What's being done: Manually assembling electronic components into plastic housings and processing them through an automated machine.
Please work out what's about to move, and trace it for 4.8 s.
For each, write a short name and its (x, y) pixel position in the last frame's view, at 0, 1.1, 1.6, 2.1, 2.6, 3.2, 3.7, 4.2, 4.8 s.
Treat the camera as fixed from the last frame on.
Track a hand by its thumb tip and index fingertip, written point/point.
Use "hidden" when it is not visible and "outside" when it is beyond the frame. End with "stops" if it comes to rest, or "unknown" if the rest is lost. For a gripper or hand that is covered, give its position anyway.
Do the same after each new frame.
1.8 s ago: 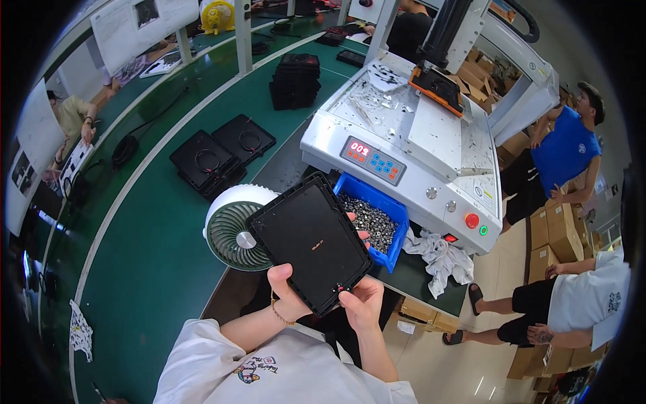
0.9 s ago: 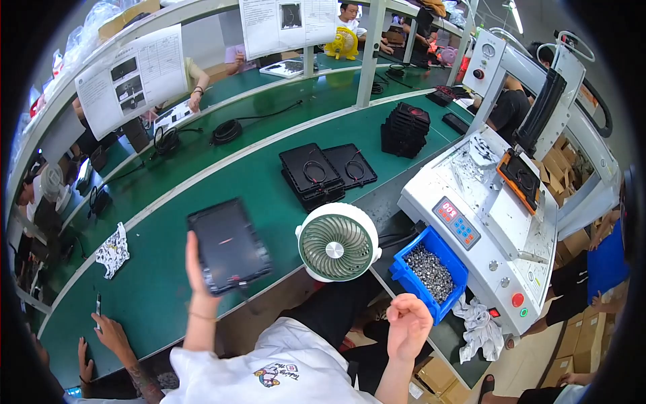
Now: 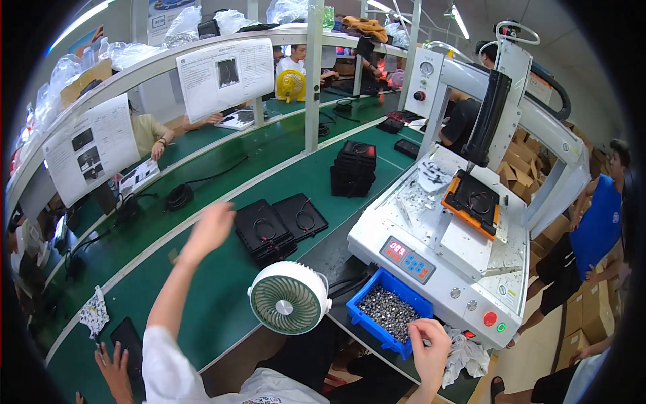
black plastic housing with cable: (300, 216) (325, 218) (350, 279) (362, 304) (363, 302) (360, 301) (358, 299) (352, 292) (419, 245)
small metal nut: hidden hidden hidden (391, 350) (350, 353) (351, 354) (352, 355) (354, 350) hidden
left hand: (227, 216)/(227, 211) (297, 168)/(301, 171) (344, 276)/(340, 248) (347, 306)/(351, 273) (351, 304)/(355, 275) (352, 301)/(356, 277) (348, 300)/(354, 279) (345, 295)/(349, 277) (405, 241)/(409, 230)
right hand: (411, 328)/(411, 325) (394, 286)/(391, 283) (398, 298)/(398, 296) (390, 353)/(393, 343) (358, 361)/(356, 352) (357, 361)/(359, 350) (355, 359)/(358, 348) (355, 351)/(356, 346) (398, 301)/(461, 236)

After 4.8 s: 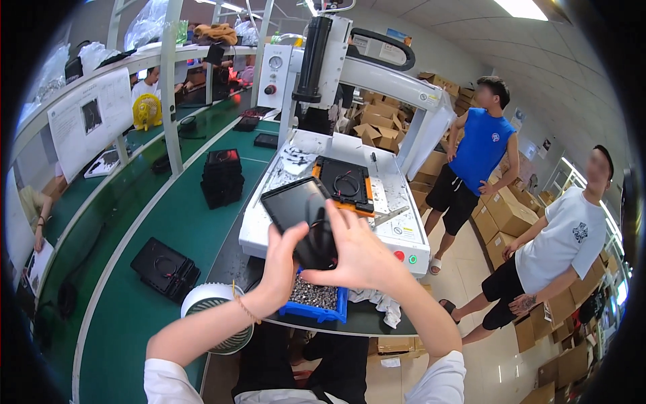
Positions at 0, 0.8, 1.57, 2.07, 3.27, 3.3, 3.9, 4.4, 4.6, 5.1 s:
black plastic housing with cable: (303, 222) (390, 190) (332, 175) stops
black plastic housing with cable: (344, 184) (336, 158) (243, 188) (302, 233) (325, 331) (326, 331) (260, 284) (270, 297) (274, 301) (278, 309)
left hand: (290, 224)/(290, 214) (357, 166)/(310, 143) (259, 202)/(217, 166) (311, 266)/(273, 202) (295, 311)/(335, 316) (296, 312)/(336, 317) (254, 303)/(282, 262) (252, 310)/(285, 271) (253, 314)/(292, 276) (261, 324)/(298, 281)
right hand: (308, 275)/(338, 201) (372, 210)/(410, 185) (363, 221)/(391, 202) (390, 273)/(408, 259) (342, 323)/(341, 317) (342, 323)/(341, 318) (326, 355)/(324, 333) (306, 348)/(304, 348) (309, 345)/(310, 350) (311, 347)/(310, 342)

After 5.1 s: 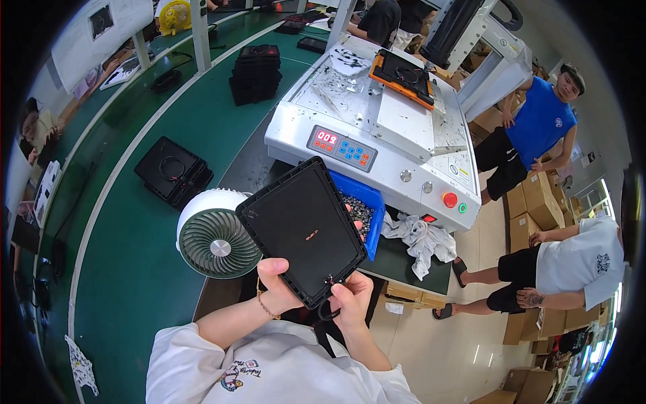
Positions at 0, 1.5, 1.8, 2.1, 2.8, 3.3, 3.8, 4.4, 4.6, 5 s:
black plastic housing with cable: (302, 231) (119, 380) (119, 380) hidden hidden hidden hidden hidden hidden hidden
stack of black plastic housings: (255, 78) (255, 78) (255, 78) (255, 78) (240, 77) (210, 106) stops
black plastic housing with cable: (259, 54) (259, 54) (259, 54) (259, 54) (259, 54) (259, 54) (259, 54) (209, 97) (226, 109) (292, 167)
left hand: (279, 254)/(336, 202) (80, 361)/(81, 358) (151, 175)/(150, 166) (236, 125)/(235, 110) (223, 129)/(222, 126) (201, 161)/(196, 159) (195, 92)/(190, 102) (165, 131)/(188, 109) (173, 165)/(206, 112) (269, 182)/(261, 153)
right hand: (331, 286)/(330, 280) (370, 272)/(355, 265) (384, 271)/(373, 264) (391, 269)/(387, 263) (375, 268)/(375, 261) (369, 274)/(369, 269) (363, 219)/(362, 214) (341, 220)/(340, 217) (343, 224)/(341, 218) (376, 234)/(377, 224)

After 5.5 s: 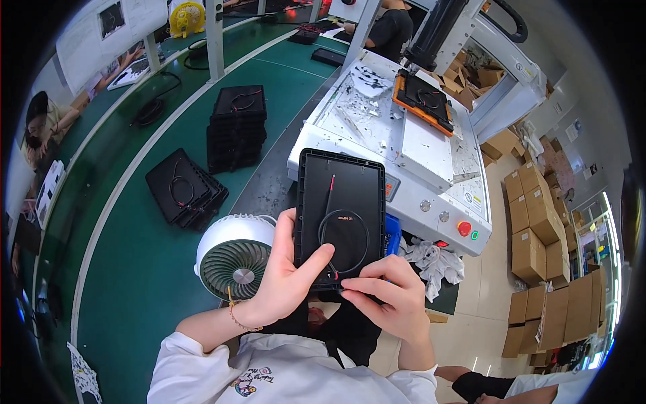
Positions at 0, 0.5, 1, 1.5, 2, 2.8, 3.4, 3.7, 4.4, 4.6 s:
black plastic housing with cable: (424, 100) (424, 100) (424, 100) (424, 100) (424, 100) (423, 123) (387, 68) (312, 77) (359, 154) (375, 195)
black plastic housing with cable: (340, 219) (343, 225) (339, 227) (338, 229) (341, 225) (494, 217) (448, 126) (432, 118) (441, 116) (441, 116)
left hand: (329, 246)/(317, 210) (333, 250)/(320, 214) (331, 246)/(320, 216) (332, 250)/(323, 219) (322, 250)/(326, 218) (449, 147)/(402, 94) (425, 85)/(361, 49) (351, 85)/(289, 60) (362, 192)/(325, 108) (375, 239)/(348, 139)
right hand: (348, 294)/(350, 284) (353, 297)/(352, 285) (350, 301)/(355, 293) (348, 297)/(353, 289) (330, 287)/(385, 206) (474, 234)/(513, 213) (422, 136)/(468, 134) (393, 115)/(445, 115) (445, 244)/(474, 236) (452, 247)/(476, 241)

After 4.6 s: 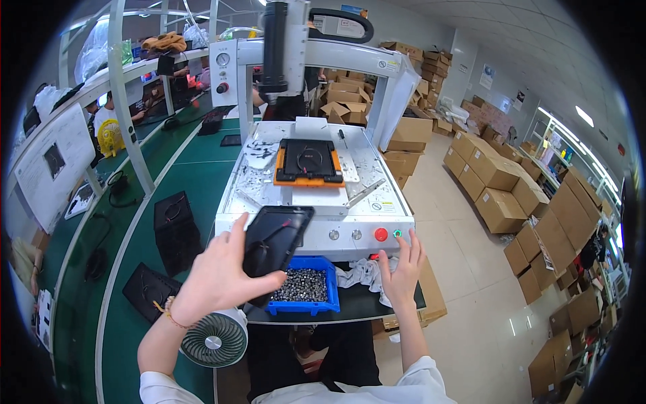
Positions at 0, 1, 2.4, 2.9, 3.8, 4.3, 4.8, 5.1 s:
black plastic housing with cable: (271, 247) (313, 334) (254, 295) (262, 300) (255, 304) (140, 397) outside outside
left hand: (280, 279)/(238, 216) (269, 307)/(325, 312) (252, 322)/(277, 264) (255, 324)/(293, 273) (237, 322)/(269, 270) outside/(126, 394) unknown
right hand: (381, 253)/(400, 237) (344, 310)/(334, 296) (307, 346)/(307, 345) (309, 340)/(311, 340) (307, 342)/(299, 328) (322, 284)/(317, 283) (300, 290)/(294, 282) (297, 292)/(295, 286)

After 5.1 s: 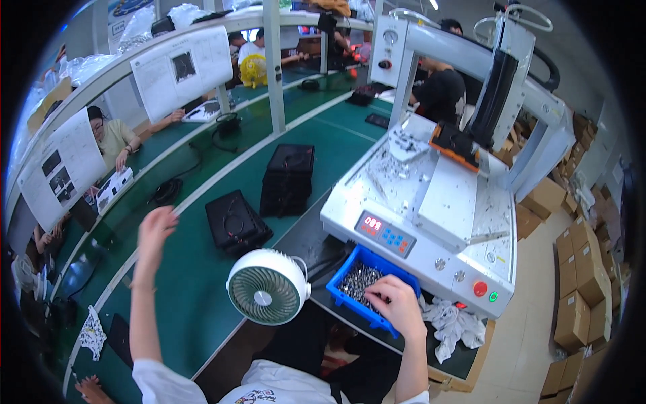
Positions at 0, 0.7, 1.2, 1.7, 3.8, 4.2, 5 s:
black plastic housing with cable: (292, 160) (264, 153) (317, 224) (357, 263) (356, 274) (360, 280) (395, 266)
small metal nut: hidden hidden (377, 305) (342, 322) hidden hidden hidden
left hand: (164, 213)/(169, 210) (254, 155)/(260, 156) (302, 252)/(294, 217) (340, 289)/(332, 253) (346, 289)/(340, 263) (339, 295)/(337, 265) (376, 291)/(391, 262)
right hand: (369, 297)/(370, 290) (383, 292)/(386, 287) (381, 308)/(386, 296) (346, 328)/(349, 318) unknown

